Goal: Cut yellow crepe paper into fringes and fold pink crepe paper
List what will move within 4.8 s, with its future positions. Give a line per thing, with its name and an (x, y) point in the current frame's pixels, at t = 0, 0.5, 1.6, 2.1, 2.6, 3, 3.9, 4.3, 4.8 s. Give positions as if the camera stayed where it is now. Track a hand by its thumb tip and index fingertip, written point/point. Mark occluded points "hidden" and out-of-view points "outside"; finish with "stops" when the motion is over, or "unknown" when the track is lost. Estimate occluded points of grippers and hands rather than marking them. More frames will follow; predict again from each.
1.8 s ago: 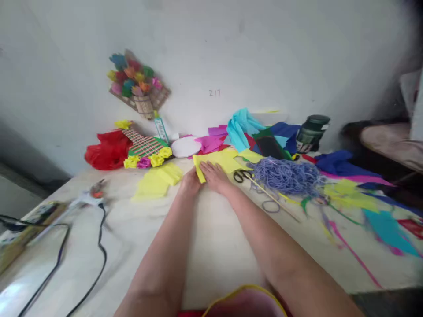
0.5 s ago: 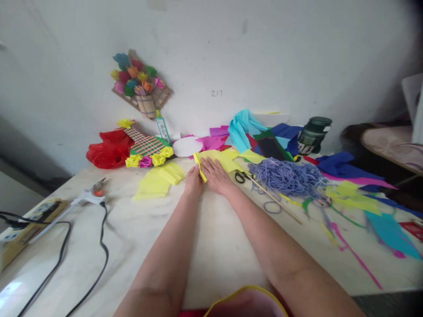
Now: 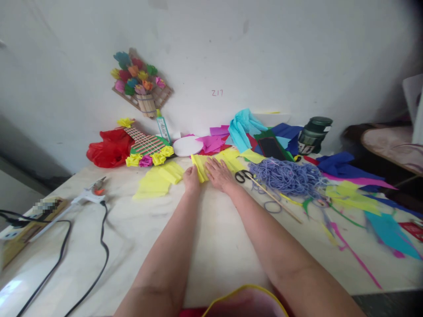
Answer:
black-handled scissors: (247, 174) (247, 174) (247, 174) (247, 174) (242, 177) (238, 175) (249, 169) (251, 169) (225, 163)
right hand: (209, 173)/(205, 164) (194, 176)/(202, 188) (203, 169)/(204, 168) (202, 171)/(203, 171) (240, 170)/(241, 167) (237, 174)/(239, 169) (243, 167)/(245, 166) (244, 166)/(248, 170) (221, 165)/(227, 169)

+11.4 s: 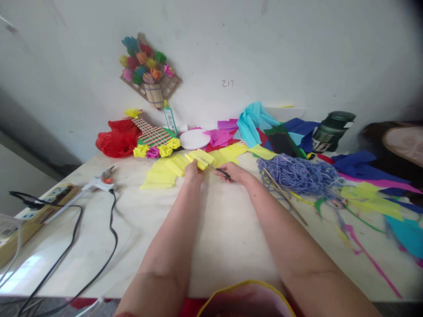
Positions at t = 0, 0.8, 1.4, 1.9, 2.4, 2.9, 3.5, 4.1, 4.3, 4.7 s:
right hand: (212, 174)/(217, 176) (212, 171)/(218, 174) (211, 172)/(218, 174) (212, 171)/(217, 174) (212, 169)/(219, 173) (211, 169)/(218, 173) (211, 171)/(215, 173) (208, 173)/(216, 167) stops

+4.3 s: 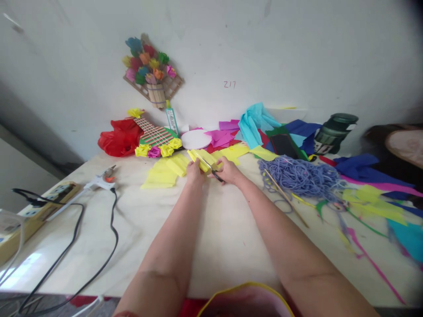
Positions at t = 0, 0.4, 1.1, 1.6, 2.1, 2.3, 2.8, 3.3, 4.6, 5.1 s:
left hand: (199, 158)/(199, 159) (199, 158)/(198, 159) (199, 157)/(196, 160) (205, 156)/(202, 159) (204, 155)/(201, 159) (204, 155)/(200, 160) (203, 155)/(200, 159) (202, 155)/(199, 159) (206, 156)/(202, 160) (208, 155)/(204, 160)
right hand: (210, 175)/(215, 164) (211, 176)/(215, 166) (209, 173)/(210, 169) (213, 166)/(216, 173) (214, 167)/(217, 171) (214, 167)/(217, 171) (213, 167)/(217, 172) (211, 170)/(216, 172) (212, 168)/(211, 166) (213, 167)/(217, 171)

